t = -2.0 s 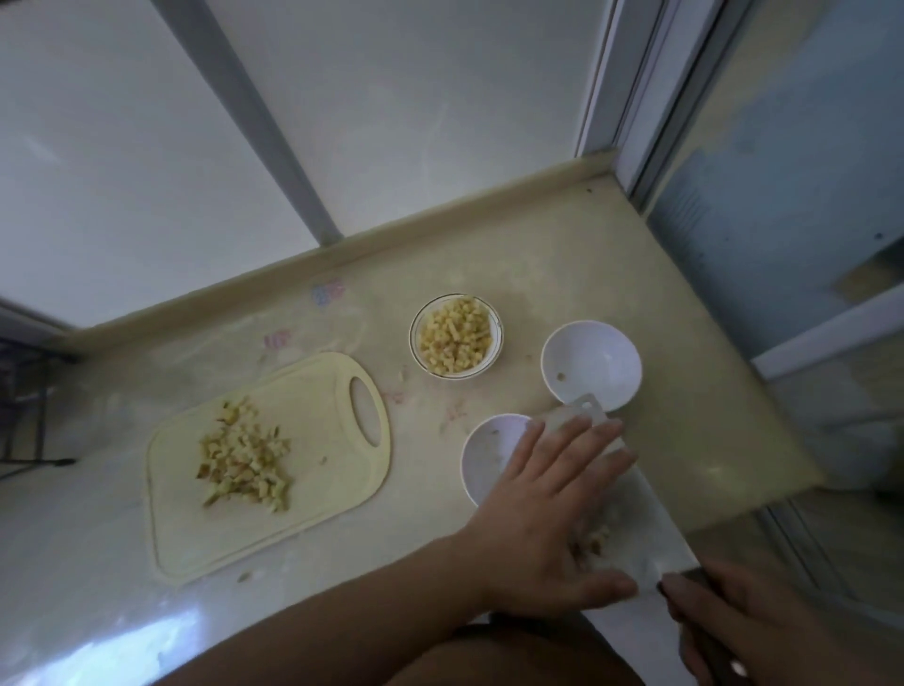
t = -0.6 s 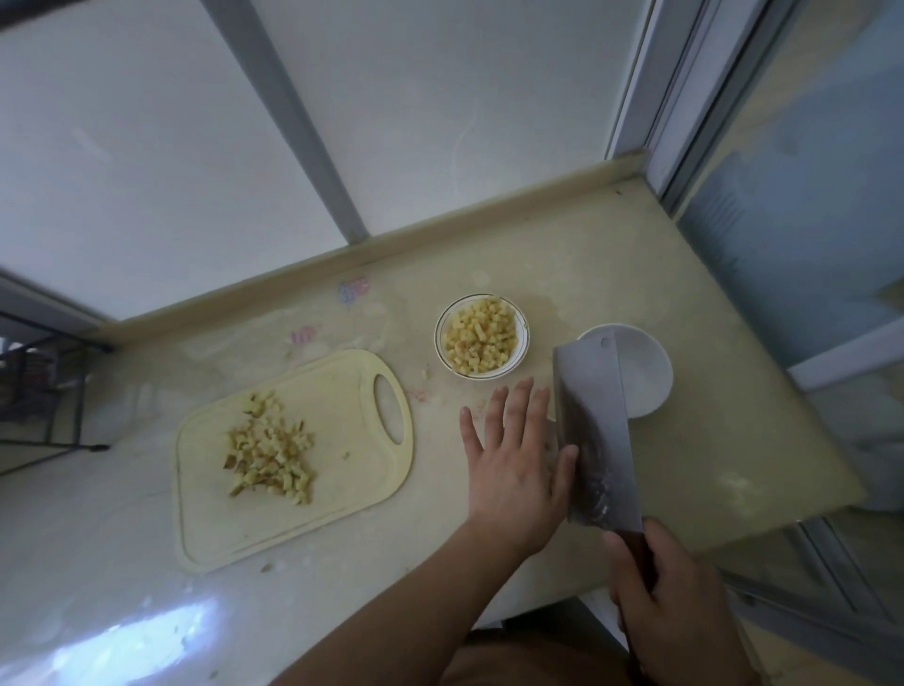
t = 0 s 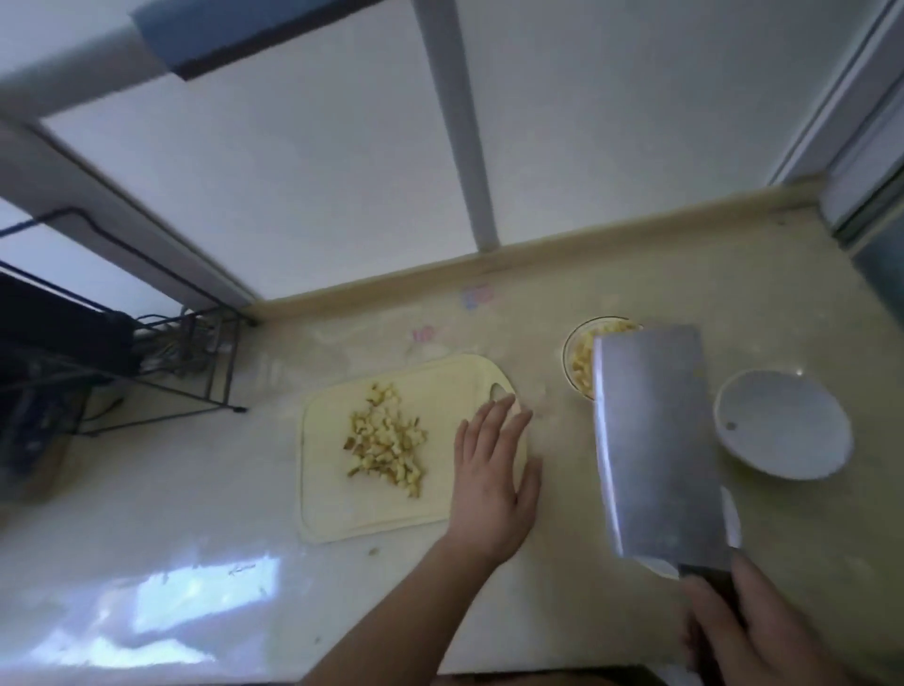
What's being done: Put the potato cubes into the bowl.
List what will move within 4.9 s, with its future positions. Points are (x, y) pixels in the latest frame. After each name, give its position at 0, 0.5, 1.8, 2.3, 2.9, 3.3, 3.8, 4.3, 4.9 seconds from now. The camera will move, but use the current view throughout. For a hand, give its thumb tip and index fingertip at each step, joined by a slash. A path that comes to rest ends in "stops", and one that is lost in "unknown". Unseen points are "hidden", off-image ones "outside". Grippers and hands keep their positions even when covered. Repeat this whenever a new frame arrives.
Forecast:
cleaver with brown handle: (668, 495) (494, 476) (416, 484) (428, 488) (428, 490) (423, 490) (425, 495) (579, 593) outside
pile of potato cubes: (386, 440) (386, 440) (395, 445) (405, 441) (405, 442) (398, 442) (401, 445) (561, 509) (714, 600)
left hand: (530, 454)/(526, 412) (383, 428)/(372, 387) (418, 446)/(400, 402) (421, 442)/(415, 398) (420, 444)/(418, 397) (413, 448)/(415, 393) (416, 450)/(418, 396) (589, 518)/(574, 438) (741, 593)/(716, 512)
right hand: (677, 577)/(663, 571) (498, 521)/(500, 554) (412, 510)/(421, 530) (424, 511)/(433, 537) (419, 514)/(427, 542) (413, 514)/(424, 542) (416, 518)/(426, 546) (579, 612)/(579, 655) outside

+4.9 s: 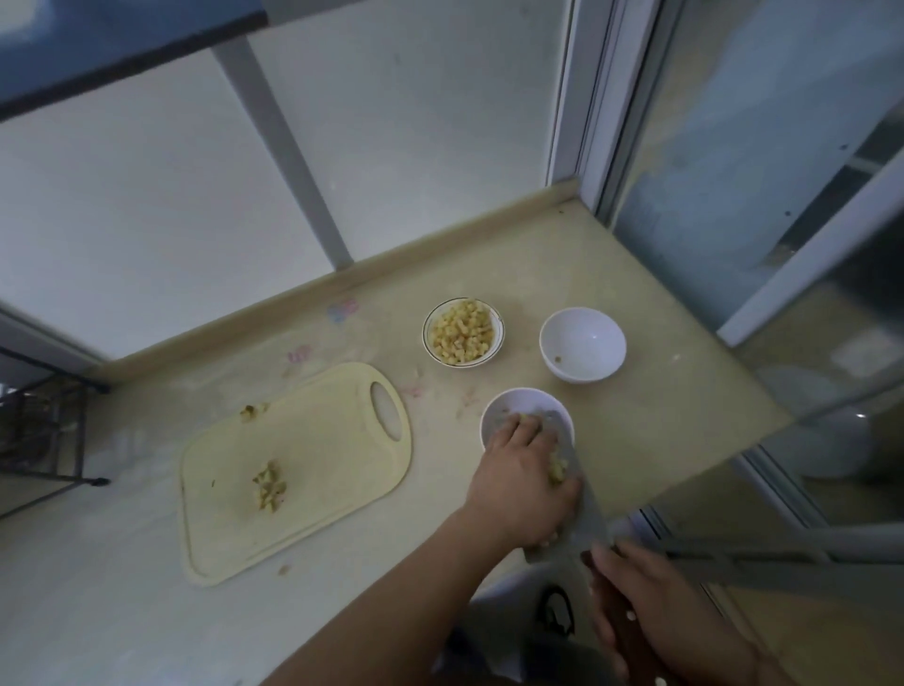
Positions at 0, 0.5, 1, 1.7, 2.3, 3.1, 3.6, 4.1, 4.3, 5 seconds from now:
cleaver with brown handle: (576, 526) (565, 510) (570, 491) (575, 505) (600, 515) (422, 483) (349, 470) (293, 493) (290, 494) (384, 477)
pile of potato cubes: (555, 471) (550, 450) (552, 468) hidden hidden hidden (506, 428) stops
left hand: (576, 463)/(552, 416) (574, 440)/(564, 428) (582, 502)/(581, 412) (566, 432)/(577, 413) (558, 416)/(567, 403) (462, 392)/(465, 375) (258, 408)/(261, 387) (250, 454)/(272, 441) (255, 458)/(275, 443) (399, 435)/(398, 400)
right hand: (583, 543)/(591, 586) (574, 531)/(588, 573) (574, 520)/(585, 562) (592, 528)/(608, 573) (629, 557)/(642, 598) unknown

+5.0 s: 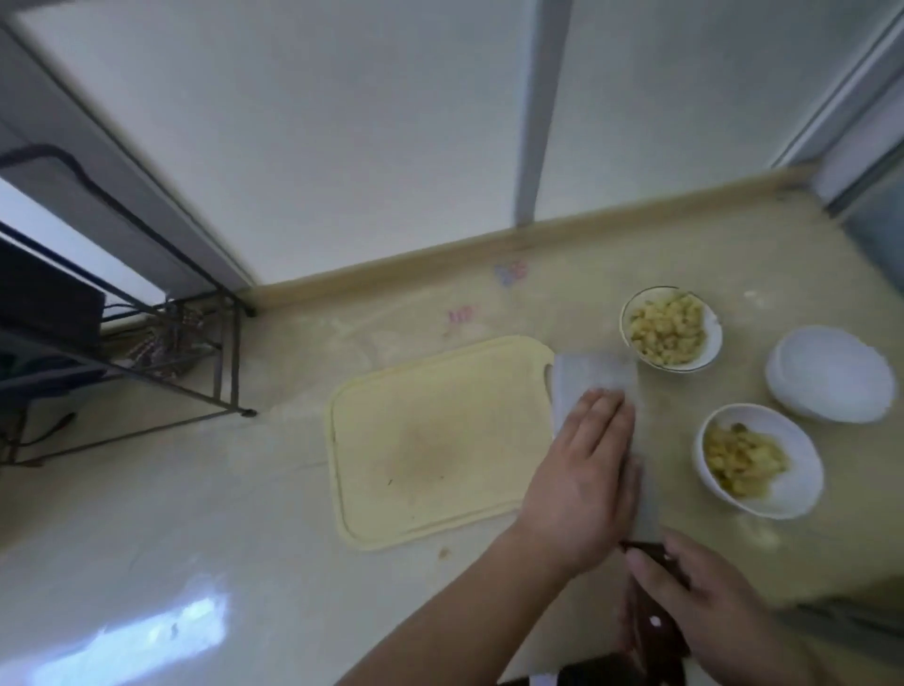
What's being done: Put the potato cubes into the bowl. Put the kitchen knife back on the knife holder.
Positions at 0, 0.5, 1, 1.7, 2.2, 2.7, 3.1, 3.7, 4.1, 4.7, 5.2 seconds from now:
cleaver with brown handle: (641, 502) (858, 512) (858, 502) (828, 469) (479, 439) (437, 440) stops
plain white bowl: (759, 461) (759, 461) (759, 461) (759, 461) (759, 461) (759, 461) (759, 461) (746, 460) (805, 360) (748, 290) (757, 288)
pile of potato cubes: (743, 460) (743, 460) (743, 460) (743, 460) (743, 460) (743, 460) (743, 460) (740, 463) (797, 368) (744, 297) (748, 295)
left hand: (634, 447)/(620, 402) (894, 452)/(853, 419) (794, 450)/(782, 427) (725, 429)/(725, 405) (394, 454)/(392, 432) (436, 537)/(429, 538) (447, 551)/(447, 543) (634, 426)/(654, 420) (673, 404)/(656, 409) (665, 426)/(667, 424) (639, 442)/(639, 435)
right hand: (627, 562)/(611, 554) (848, 560)/(852, 585) (881, 560)/(871, 575) (870, 537)/(870, 553) (516, 486)/(534, 488) (474, 458)/(483, 456) (503, 465)/(506, 439) (799, 475)/(778, 476) (866, 363)/(843, 378) (782, 286)/(767, 296) (775, 515)/(769, 472)

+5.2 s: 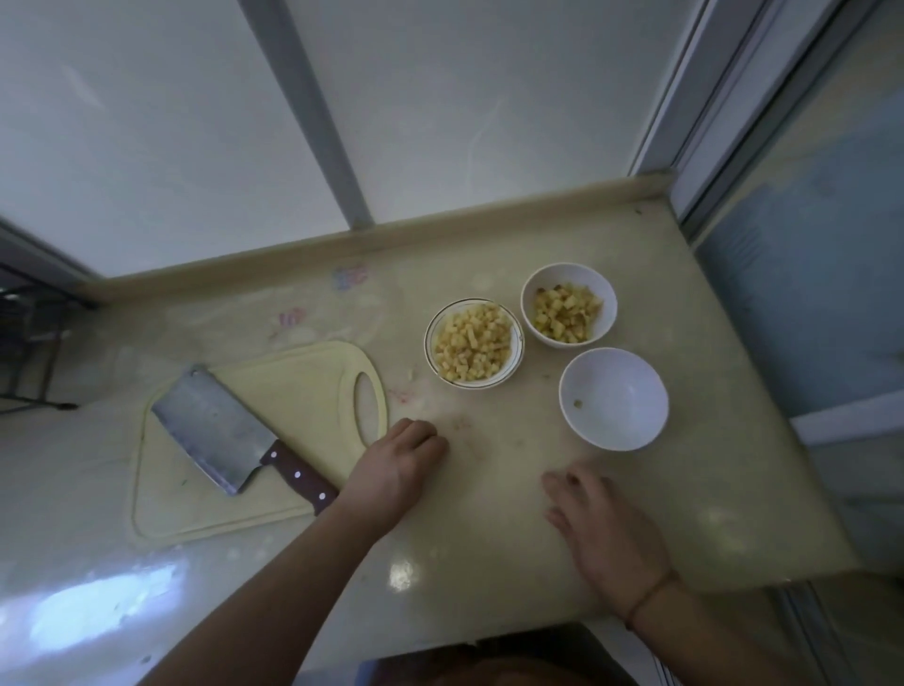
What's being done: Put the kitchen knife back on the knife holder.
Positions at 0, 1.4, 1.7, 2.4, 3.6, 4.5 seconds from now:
left hand: (426, 457)/(437, 448) (483, 556)/(473, 552) (487, 487)/(470, 520) (399, 444)/(405, 456) (360, 472)/(344, 505) (260, 575)/(285, 571)
right hand: (557, 537)/(553, 494) (569, 556)/(552, 540) (557, 521)/(561, 524) (428, 452)/(406, 450) (547, 488)/(517, 474) (285, 611)/(269, 616)

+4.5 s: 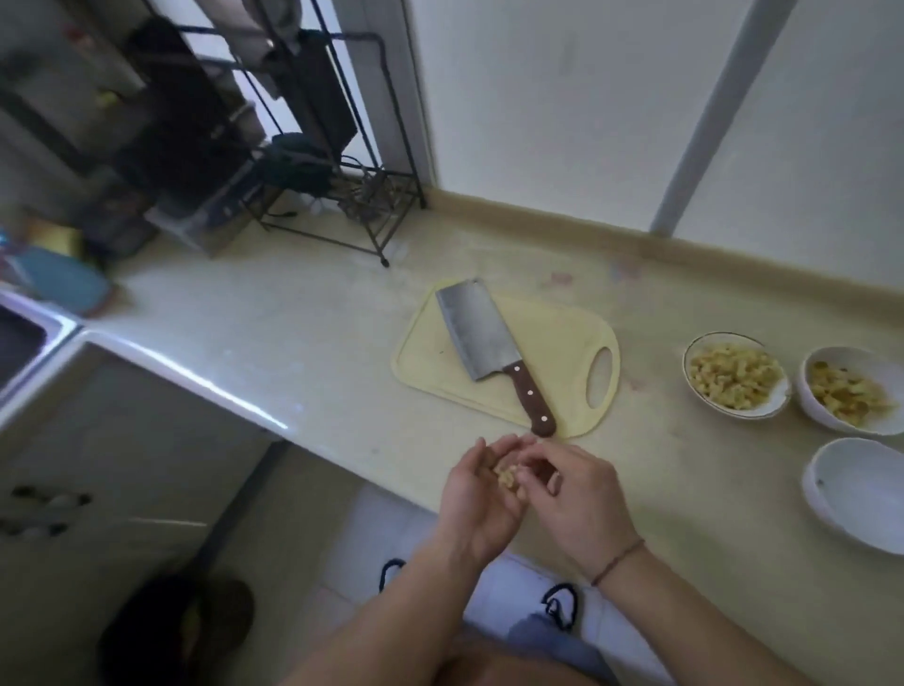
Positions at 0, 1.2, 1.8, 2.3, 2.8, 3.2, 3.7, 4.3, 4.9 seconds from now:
cleaver with brown handle: (490, 347) (490, 347) (490, 347) (490, 347) (490, 347) (489, 346) (448, 293) outside outside
small potato scraps: (507, 477) outside hidden hidden hidden hidden hidden hidden hidden
left hand: (490, 443)/(524, 448) outside outside (30, 497)/(65, 477) (409, 342)/(424, 337) (446, 330)/(460, 326) (396, 247)/(418, 238) outside outside
right hand: (521, 473)/(514, 468) outside outside (56, 510)/(58, 505) (472, 387)/(470, 380) (496, 377)/(518, 363) (478, 349)/(481, 278) outside outside

